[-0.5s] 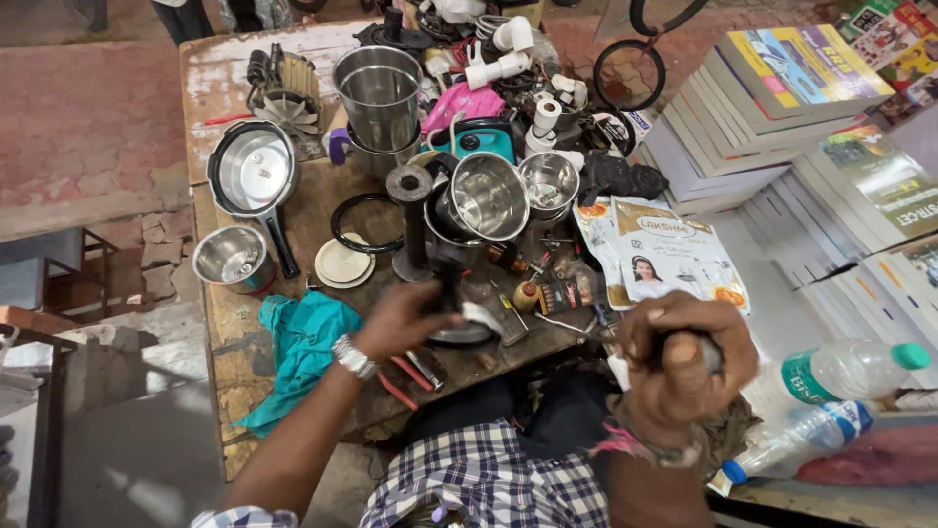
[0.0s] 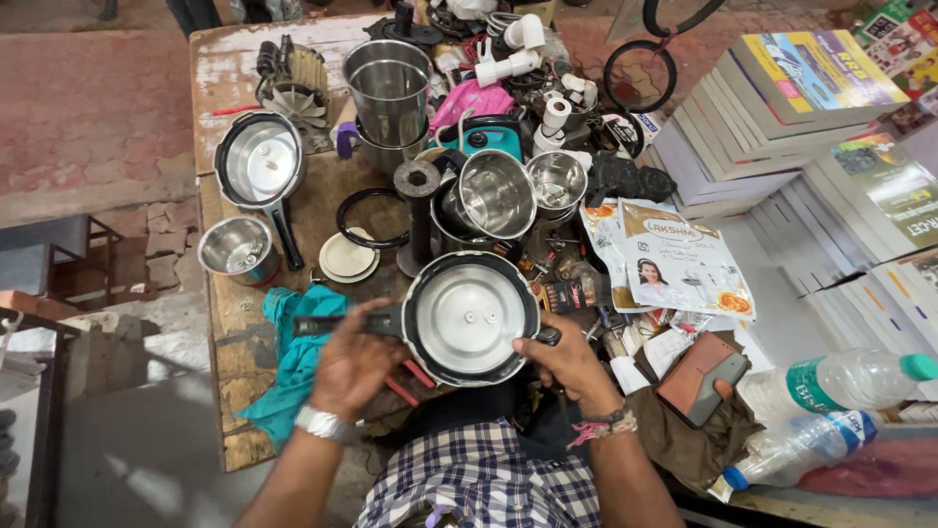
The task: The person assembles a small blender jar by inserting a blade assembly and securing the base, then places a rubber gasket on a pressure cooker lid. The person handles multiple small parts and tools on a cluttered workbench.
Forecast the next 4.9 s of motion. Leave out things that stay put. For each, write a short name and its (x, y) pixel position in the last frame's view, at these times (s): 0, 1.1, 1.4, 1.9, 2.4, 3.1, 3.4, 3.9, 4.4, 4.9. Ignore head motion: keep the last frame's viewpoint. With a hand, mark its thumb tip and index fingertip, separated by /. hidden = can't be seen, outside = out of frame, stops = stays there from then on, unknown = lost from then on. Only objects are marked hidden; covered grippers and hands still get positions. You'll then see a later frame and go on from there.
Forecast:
small pressure cooker lid with black handle: (469, 318) (346, 207) (349, 212) (357, 211) stops
large pressure cooker lid with black handle: (259, 160) (259, 160) (259, 160) (257, 165) (261, 166) (241, 131) (221, 102) (324, 393) (466, 333) (464, 335)
dark-handled screwdriver: (547, 337) (522, 390) (527, 397) (528, 401) (531, 411) (536, 418) (539, 421) (574, 407) (607, 356) (680, 309)
left hand: (355, 311)/(383, 303) (358, 269)/(338, 261) (346, 244)/(331, 244) (309, 225)/(284, 220) (316, 224)/(300, 233) (310, 198)/(276, 213) (223, 249)/(252, 263) (388, 272)/(327, 291) (529, 298)/(474, 301) (485, 321)/(462, 297)
right hand: (519, 346)/(518, 325) (489, 399)/(489, 377) (496, 403)/(497, 382) (497, 410)/(499, 388) (500, 418)/(500, 394) (502, 426)/(503, 401) (503, 426)/(505, 399) (537, 407)/(541, 383) (569, 347)/(572, 332) (681, 298)/(641, 290)

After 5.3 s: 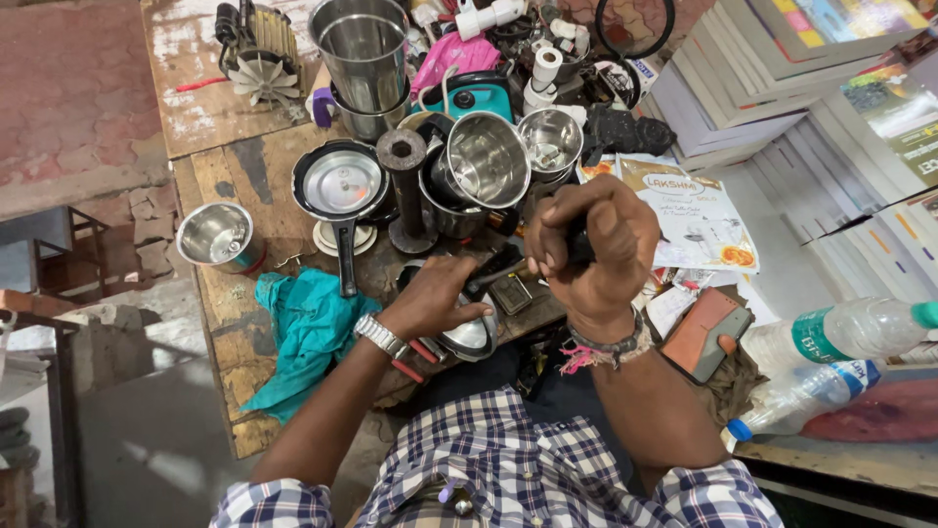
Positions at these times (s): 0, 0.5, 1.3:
dark-handled screwdriver: (577, 243) (548, 225) (532, 239)
left hand: (491, 312)/(478, 270) (483, 326)/(472, 285) (483, 324)/(467, 289)
right hand: (615, 215)/(560, 218) (565, 185)/(532, 202) (536, 213)/(515, 235)

